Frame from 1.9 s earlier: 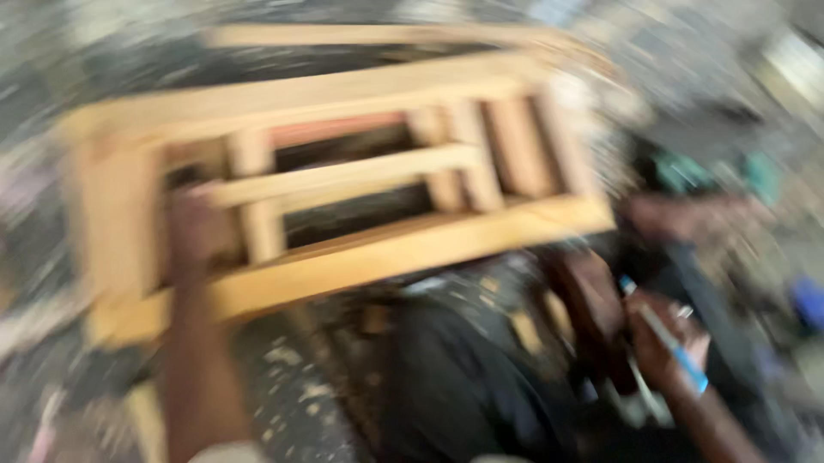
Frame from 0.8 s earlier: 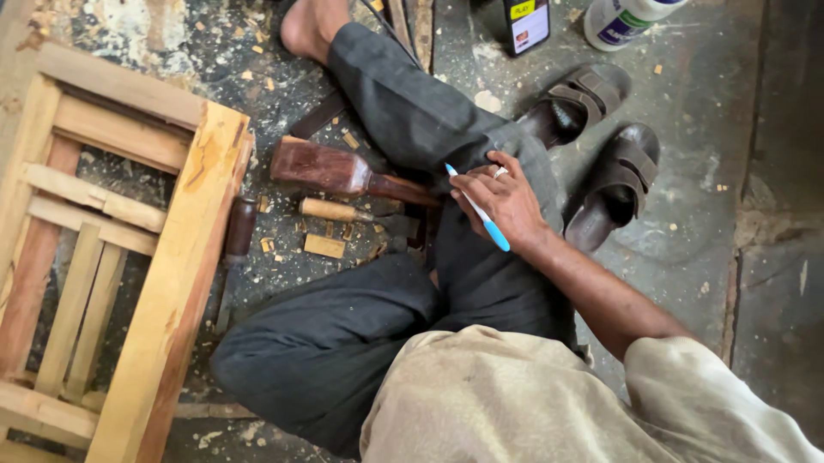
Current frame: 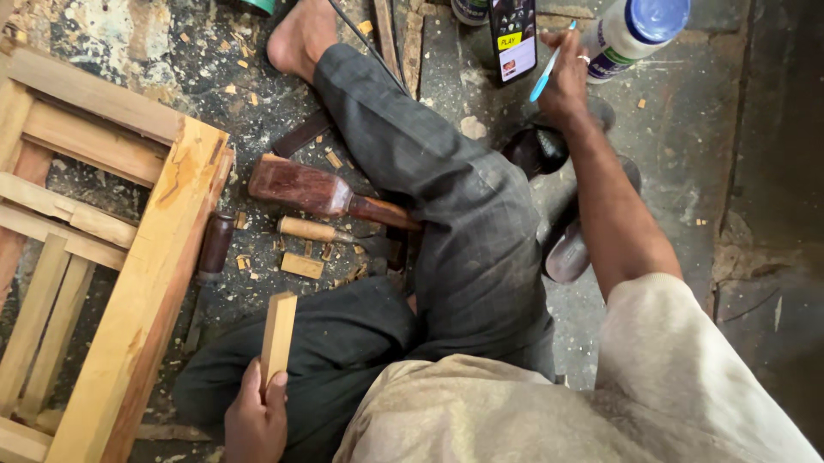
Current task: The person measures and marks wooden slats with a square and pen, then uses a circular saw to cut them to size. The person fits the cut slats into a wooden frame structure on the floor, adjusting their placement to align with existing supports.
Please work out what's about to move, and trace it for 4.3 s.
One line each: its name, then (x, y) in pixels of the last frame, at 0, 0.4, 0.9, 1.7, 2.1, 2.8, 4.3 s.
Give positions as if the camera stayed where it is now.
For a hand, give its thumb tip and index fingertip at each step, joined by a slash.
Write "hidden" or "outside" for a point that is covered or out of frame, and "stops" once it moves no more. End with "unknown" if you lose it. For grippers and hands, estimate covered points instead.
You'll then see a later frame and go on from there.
light wooden slat: (276, 347) (280, 347) (278, 348) (257, 343) (265, 333) (205, 450) outside
blue and white pen: (551, 64) (537, 62) (532, 58) (510, 126) (361, 218) (344, 235) (299, 144)
left hand: (281, 371)/(265, 353) (284, 371)/(274, 352) (282, 373)/(268, 354) (261, 365)/(241, 344) (266, 365)/(245, 345) (242, 394)/(215, 381) (217, 455)/(163, 456)
right hand: (560, 41)/(553, 40) (539, 39)/(535, 38) (552, 19)/(528, 32) (487, 105)/(494, 97) (335, 218)/(327, 208) (325, 234)/(323, 224) (282, 135)/(262, 119)

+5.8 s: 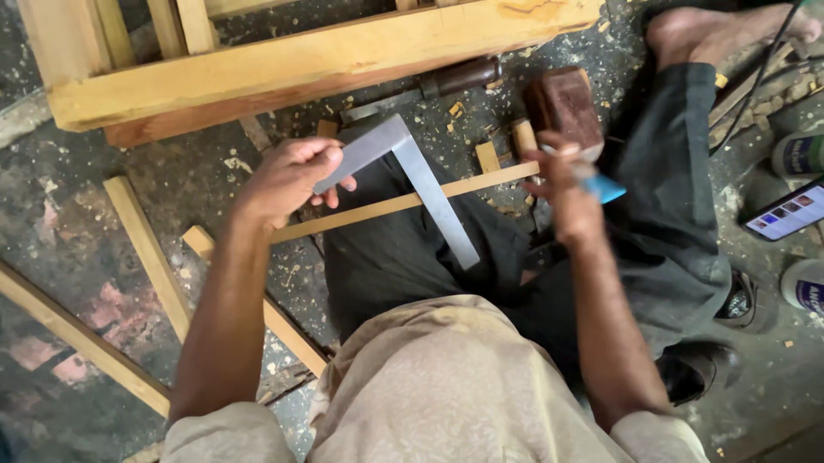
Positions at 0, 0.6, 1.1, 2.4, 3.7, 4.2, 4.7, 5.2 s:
light wooden slat: (386, 207) (383, 211) (377, 214) (375, 220) stops
blue and white pen: (590, 180) (542, 173) (529, 174) (502, 217) (494, 223) (493, 227) (494, 229) (488, 220)
metal try square: (409, 157) (442, 210) stops
left hand: (336, 151)/(347, 166) (424, 223)/(400, 167) (418, 212)/(398, 170) stops
right hand: (570, 147)/(546, 138) (505, 155)/(505, 138) (492, 157)/(493, 136) (467, 197)/(464, 185) (464, 205)/(464, 195) stops

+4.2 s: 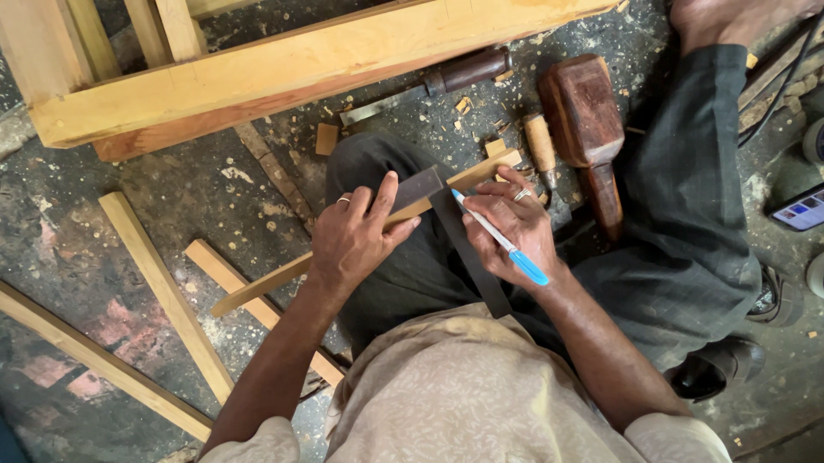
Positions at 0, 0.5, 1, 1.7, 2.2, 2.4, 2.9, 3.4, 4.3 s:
blue and white pen: (501, 238) (501, 241) (495, 231) (504, 227) (513, 222) (505, 221) (543, 180) (534, 162) (532, 150)
metal try square: (447, 206) (448, 206) (444, 206) (445, 208) (445, 208) (444, 208) (445, 210) (427, 192) (440, 197)
left hand: (419, 222)/(394, 175) (418, 223)/(393, 175) (417, 221)/(392, 175) (417, 223)/(394, 178) (417, 223)/(392, 177) (417, 225)/(392, 178) (417, 227)/(393, 181) (389, 196)/(365, 175) (386, 182)/(382, 179)
right hand: (469, 217)/(469, 204) (471, 220)/(467, 208) (469, 215)/(465, 203) (469, 210)/(467, 201) (469, 207)/(468, 199) (470, 209)/(468, 200) (510, 156)/(502, 146) (510, 164)/(495, 139) (502, 155)/(488, 121)

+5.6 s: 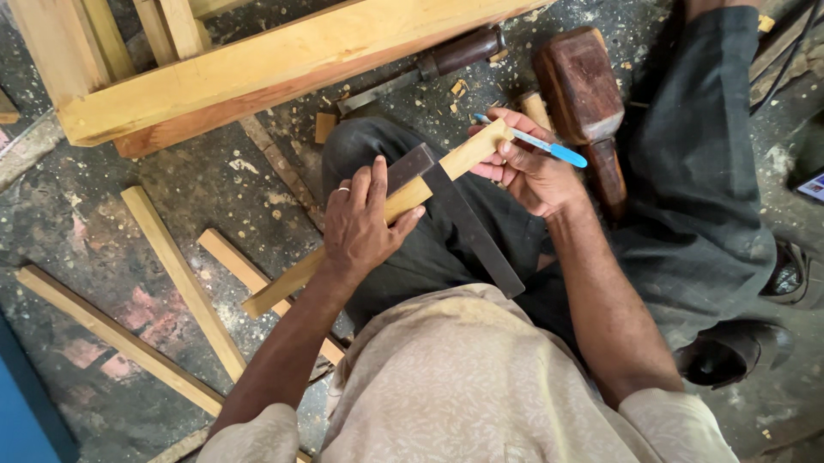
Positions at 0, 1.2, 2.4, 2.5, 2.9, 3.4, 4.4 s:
blue and white pen: (532, 140) (541, 190) (484, 226) (484, 226) (486, 224) (524, 219) (483, 219)
right hand: (505, 141)/(489, 114) (505, 177)/(499, 164) (470, 210)/(467, 196) (470, 209)/(467, 196) (472, 209)/(469, 195) (502, 200)/(500, 189) (468, 202)/(466, 192)

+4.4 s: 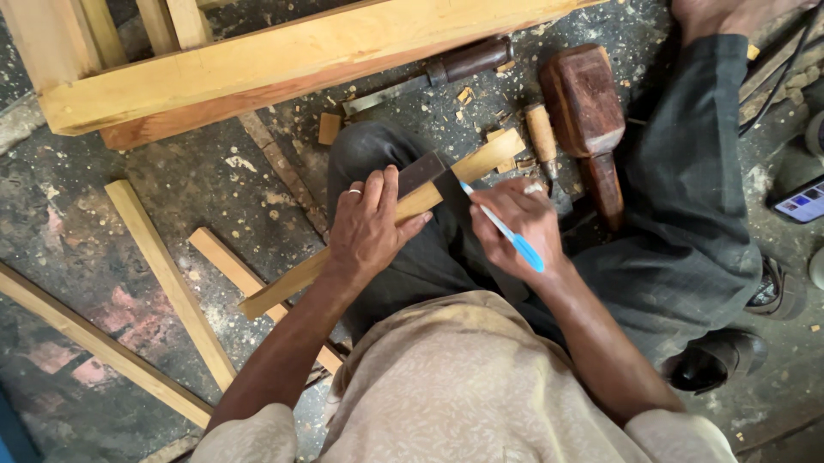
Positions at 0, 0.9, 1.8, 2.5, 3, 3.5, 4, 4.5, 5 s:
light wooden slat: (389, 220) (387, 218) (393, 213) outside outside outside outside outside outside
blue and white pen: (502, 226) (500, 195) (536, 208) (551, 202) stops
metal try square: (453, 193) (454, 194) (448, 198) outside outside outside outside outside outside
left hand: (428, 219)/(392, 167) (429, 216)/(394, 166) (425, 214)/(387, 176) (541, 6)/outside outside outside outside outside outside
right hand: (476, 208)/(476, 198) (471, 187)/(470, 178) (545, 203)/(545, 198) (582, 183)/(613, 141) outside outside outside outside outside

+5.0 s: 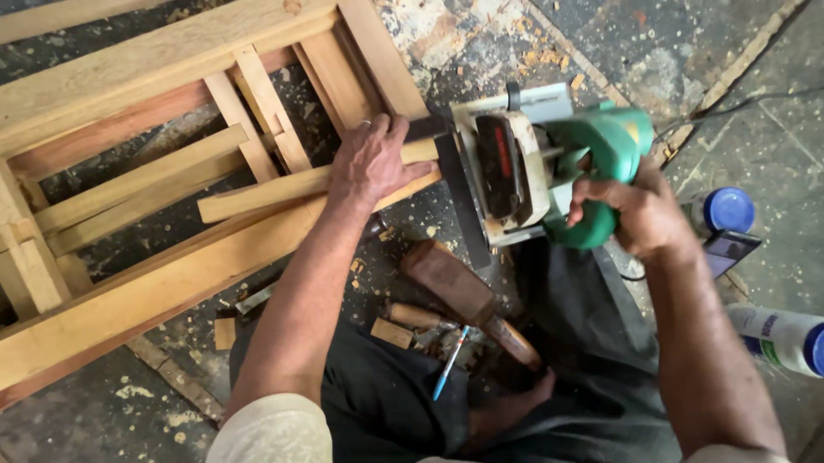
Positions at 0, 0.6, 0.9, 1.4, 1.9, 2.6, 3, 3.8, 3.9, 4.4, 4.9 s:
green circular saw: (551, 167) (546, 173) (547, 171) (542, 170) (543, 167) (538, 163) (538, 160) (527, 133) (526, 118) (534, 9) (588, 47)
left hand: (433, 168)/(400, 118) (437, 170)/(402, 117) (437, 170)/(400, 118) (433, 169)/(395, 120) (434, 169)/(394, 119) (434, 169)/(393, 120) (431, 169)/(392, 121) (431, 168)/(390, 120) (430, 166)/(391, 120) (428, 169)/(386, 117) (421, 166)/(381, 114)
right hand: (593, 184)/(586, 161) (613, 156)/(582, 184) (609, 157)/(582, 184) (605, 160)/(578, 183) (606, 158)/(578, 181) (602, 154)/(575, 181) (599, 148)/(574, 172) (583, 102)/(561, 136) (580, 80)/(560, 113) outside (651, 45)/(639, 42)

